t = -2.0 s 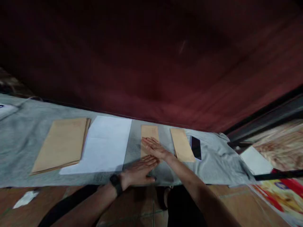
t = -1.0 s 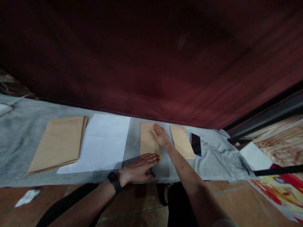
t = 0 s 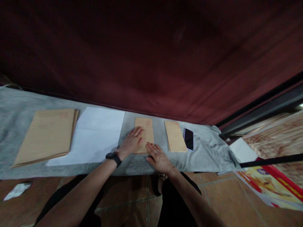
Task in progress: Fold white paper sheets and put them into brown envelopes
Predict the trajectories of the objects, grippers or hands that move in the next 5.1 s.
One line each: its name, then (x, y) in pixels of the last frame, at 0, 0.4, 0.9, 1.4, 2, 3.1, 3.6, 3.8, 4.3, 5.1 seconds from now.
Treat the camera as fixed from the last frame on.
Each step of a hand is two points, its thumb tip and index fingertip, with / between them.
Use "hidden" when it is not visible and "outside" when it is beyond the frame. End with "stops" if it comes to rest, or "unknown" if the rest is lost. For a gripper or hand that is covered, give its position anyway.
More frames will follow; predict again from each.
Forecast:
small brown envelope: (144, 135) (145, 134) (145, 134) (145, 134) (144, 134) (154, 128) (146, 133) (143, 134) stops
left hand: (141, 139)/(144, 131) (143, 138)/(146, 132) (145, 146)/(146, 137) (142, 147)/(145, 138) (137, 148)/(137, 136) (146, 138)/(146, 134) (144, 147)/(143, 141) (138, 149)/(138, 141) (131, 137)/(129, 139) (149, 127)/(151, 122)
right hand: (147, 159)/(146, 146) (149, 153)/(145, 150) (150, 149)/(147, 149) (141, 159)/(141, 148) (152, 157)/(152, 148) (158, 142)/(154, 140) (153, 148)/(150, 153) (155, 147)/(151, 151) (148, 154)/(143, 153) (151, 152)/(147, 154)

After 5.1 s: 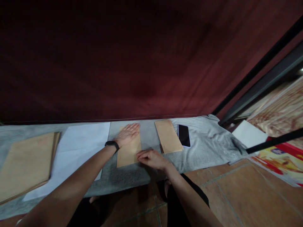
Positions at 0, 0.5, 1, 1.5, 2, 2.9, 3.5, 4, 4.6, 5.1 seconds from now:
left hand: (137, 133)/(140, 127) (139, 148)/(143, 139) (140, 166)/(143, 154) (140, 182)/(143, 162) (138, 184)/(141, 163) (136, 187)/(139, 166) (137, 188)/(139, 164) (137, 187)/(139, 165) (133, 187)/(136, 168) (122, 187)/(124, 167)
right hand: (139, 161)/(136, 164) (140, 161)/(136, 163) (144, 149)/(142, 152) (136, 153)/(132, 147) (133, 137)/(134, 130) (131, 155)/(130, 143) (120, 138)/(121, 130) (118, 152)/(116, 146) (129, 168)/(128, 155) (139, 171)/(138, 157)

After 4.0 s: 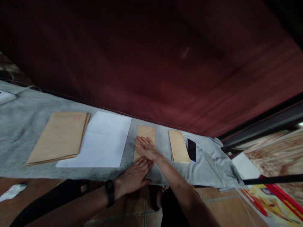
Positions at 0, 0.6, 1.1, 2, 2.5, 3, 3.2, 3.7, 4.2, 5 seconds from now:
left hand: (151, 183)/(154, 164) (149, 182)/(151, 166) (139, 179)/(141, 162) (150, 162)/(153, 153) (154, 142)/(155, 135) (155, 144)/(156, 138) (154, 151)/(156, 144) (152, 165)/(155, 157) (147, 163)/(154, 159) (152, 162)/(155, 160)
right hand: (138, 146)/(135, 140) (147, 164)/(146, 152) (153, 169)/(154, 156) (155, 167)/(151, 161) (154, 163)/(151, 161) (155, 164)/(151, 161) (155, 164)/(151, 161) (161, 163)/(157, 158) (158, 157)/(153, 156) (159, 157)/(155, 153)

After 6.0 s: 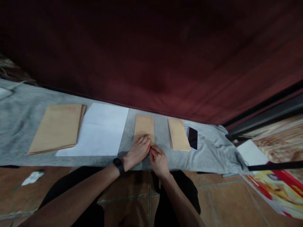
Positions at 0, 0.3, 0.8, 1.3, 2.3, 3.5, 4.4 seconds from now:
left hand: (148, 146)/(151, 142) (149, 146)/(153, 139) (153, 132)/(155, 124) (153, 128)/(154, 122) (151, 151)/(154, 143) (151, 166)/(154, 150) (145, 151)/(152, 148)
right hand: (152, 152)/(147, 150) (152, 153)/(147, 151) (153, 152)/(148, 152) (153, 152)/(149, 152) (154, 151)/(150, 152) (145, 125)/(146, 118) (155, 137)/(146, 139)

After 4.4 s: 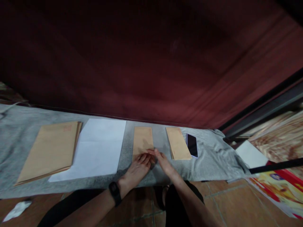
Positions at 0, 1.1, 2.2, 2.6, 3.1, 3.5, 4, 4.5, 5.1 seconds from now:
small brown envelope: (143, 143) (140, 138) (146, 143) stops
left hand: (145, 165)/(153, 160) (143, 154)/(141, 153) (143, 159)/(137, 165) (139, 147)/(140, 142) (146, 137)/(148, 131) (148, 151)/(152, 144) (150, 172)/(152, 155) (146, 166)/(147, 153) (141, 159)/(139, 147)
right hand: (155, 149)/(146, 152) (151, 148)/(151, 149) (146, 157)/(143, 157) (146, 156)/(144, 157) (147, 160)/(146, 160) (147, 161)/(148, 160) (149, 155)/(150, 156) (151, 151)/(151, 142) (147, 160)/(150, 147)

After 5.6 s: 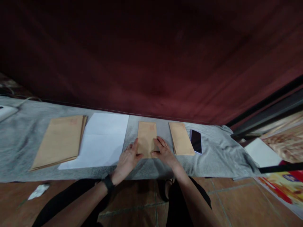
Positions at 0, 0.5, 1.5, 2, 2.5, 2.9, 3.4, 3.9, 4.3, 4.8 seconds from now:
small brown envelope: (147, 139) (148, 137) (155, 132) (179, 131) (180, 135) (181, 138) stops
left hand: (140, 154)/(138, 139) (144, 151)/(143, 142) (154, 149)/(152, 149) (152, 151)/(152, 150) (152, 154)/(151, 152) (151, 155)/(151, 154) (141, 149)/(143, 145) (124, 142)/(118, 138) (119, 139)/(115, 139) unknown
right hand: (154, 153)/(154, 140) (154, 151)/(154, 139) (157, 143)/(154, 149) (177, 142)/(175, 147) unknown

